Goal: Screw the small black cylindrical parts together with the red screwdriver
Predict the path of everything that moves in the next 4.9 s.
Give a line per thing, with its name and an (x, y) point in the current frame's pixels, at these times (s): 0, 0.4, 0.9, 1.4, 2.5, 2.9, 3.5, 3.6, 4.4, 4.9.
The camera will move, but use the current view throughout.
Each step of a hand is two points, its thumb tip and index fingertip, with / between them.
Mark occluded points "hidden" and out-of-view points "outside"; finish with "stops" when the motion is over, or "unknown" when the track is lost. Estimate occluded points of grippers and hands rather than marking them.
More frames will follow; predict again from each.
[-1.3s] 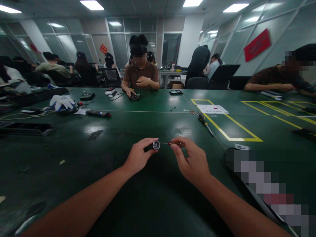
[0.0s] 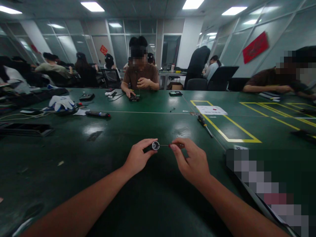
right hand: (173, 145)/(172, 144) (173, 146)/(171, 144) (172, 146)/(171, 144) (172, 147)/(171, 146) (173, 146)/(172, 145) (173, 146)/(171, 145) (173, 146)/(171, 144) (172, 146)/(170, 145) (172, 141)/(169, 141) (178, 136)/(174, 137)

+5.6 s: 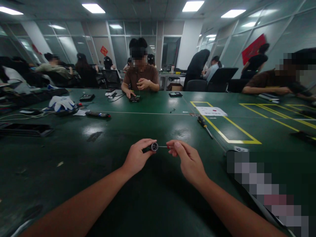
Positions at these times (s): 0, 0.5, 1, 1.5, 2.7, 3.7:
small red screwdriver: (169, 147) (170, 145) (171, 141) (171, 143) (172, 144) (178, 140)
black cylinder with silver rim: (152, 147) (151, 145) (150, 145) (151, 146) (152, 148) (147, 139)
left hand: (154, 150)/(158, 141) (152, 148)/(156, 140) (151, 148)/(155, 139) (152, 149)/(156, 140) (153, 150)/(158, 142) (150, 143)/(151, 132)
right hand: (175, 143)/(168, 144) (180, 136)/(176, 140) (179, 138)/(175, 138) (178, 140)/(174, 140) (178, 140)/(174, 141) (185, 135)/(181, 138)

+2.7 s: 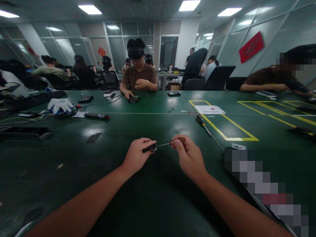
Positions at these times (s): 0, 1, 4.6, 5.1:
small red screwdriver: (170, 144) (176, 139) (175, 141) (175, 141)
black cylinder with silver rim: (151, 148) (146, 139) hidden hidden
left hand: (152, 150)/(157, 142) (149, 143)/(149, 132) unknown
right hand: (176, 140)/(172, 141) (183, 135)/(179, 137) (180, 135)/(177, 138) (179, 136)/(176, 139)

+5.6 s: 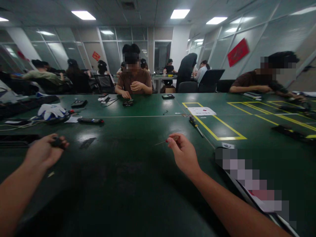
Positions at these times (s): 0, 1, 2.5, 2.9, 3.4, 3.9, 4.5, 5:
small red screwdriver: (167, 140) (167, 145) (165, 146) (163, 148) stops
black cylinder with silver rim: hidden (152, 155) (147, 152) stops
right hand: (168, 138)/(168, 137) (172, 142)/(170, 141) (168, 144)/(165, 141) (165, 147)/(162, 144) (166, 146)/(162, 144) (164, 149)/(160, 145) (166, 142)/(164, 142) (165, 142)/(164, 141)

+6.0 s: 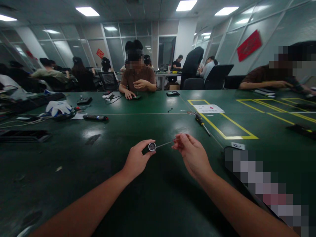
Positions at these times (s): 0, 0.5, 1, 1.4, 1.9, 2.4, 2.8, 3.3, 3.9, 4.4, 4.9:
small red screwdriver: (170, 142) (171, 143) (167, 146) (168, 144) (170, 141) (168, 144) (168, 143) (167, 146) (171, 142) (169, 143) (166, 147)
right hand: (181, 133)/(175, 138) (177, 140)/(172, 139) (169, 146)/(165, 144) (172, 141)/(170, 141) (179, 135)/(174, 136) (171, 142)/(168, 141) (172, 141)/(169, 139) (172, 141)/(169, 140) (181, 132)/(175, 137) (175, 138)/(171, 139) (168, 146)/(165, 145)

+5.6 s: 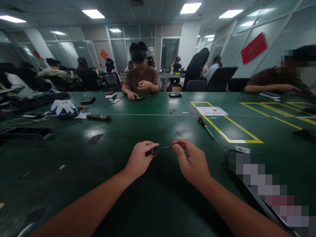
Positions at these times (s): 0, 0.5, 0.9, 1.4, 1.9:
black cylinder with silver rim: (152, 151) (152, 151) (152, 151) (153, 150) (155, 164)
left hand: (154, 154)/(160, 145) (153, 154)/(159, 145) (153, 154)/(159, 145) (154, 152)/(161, 142) (160, 168)/(163, 158)

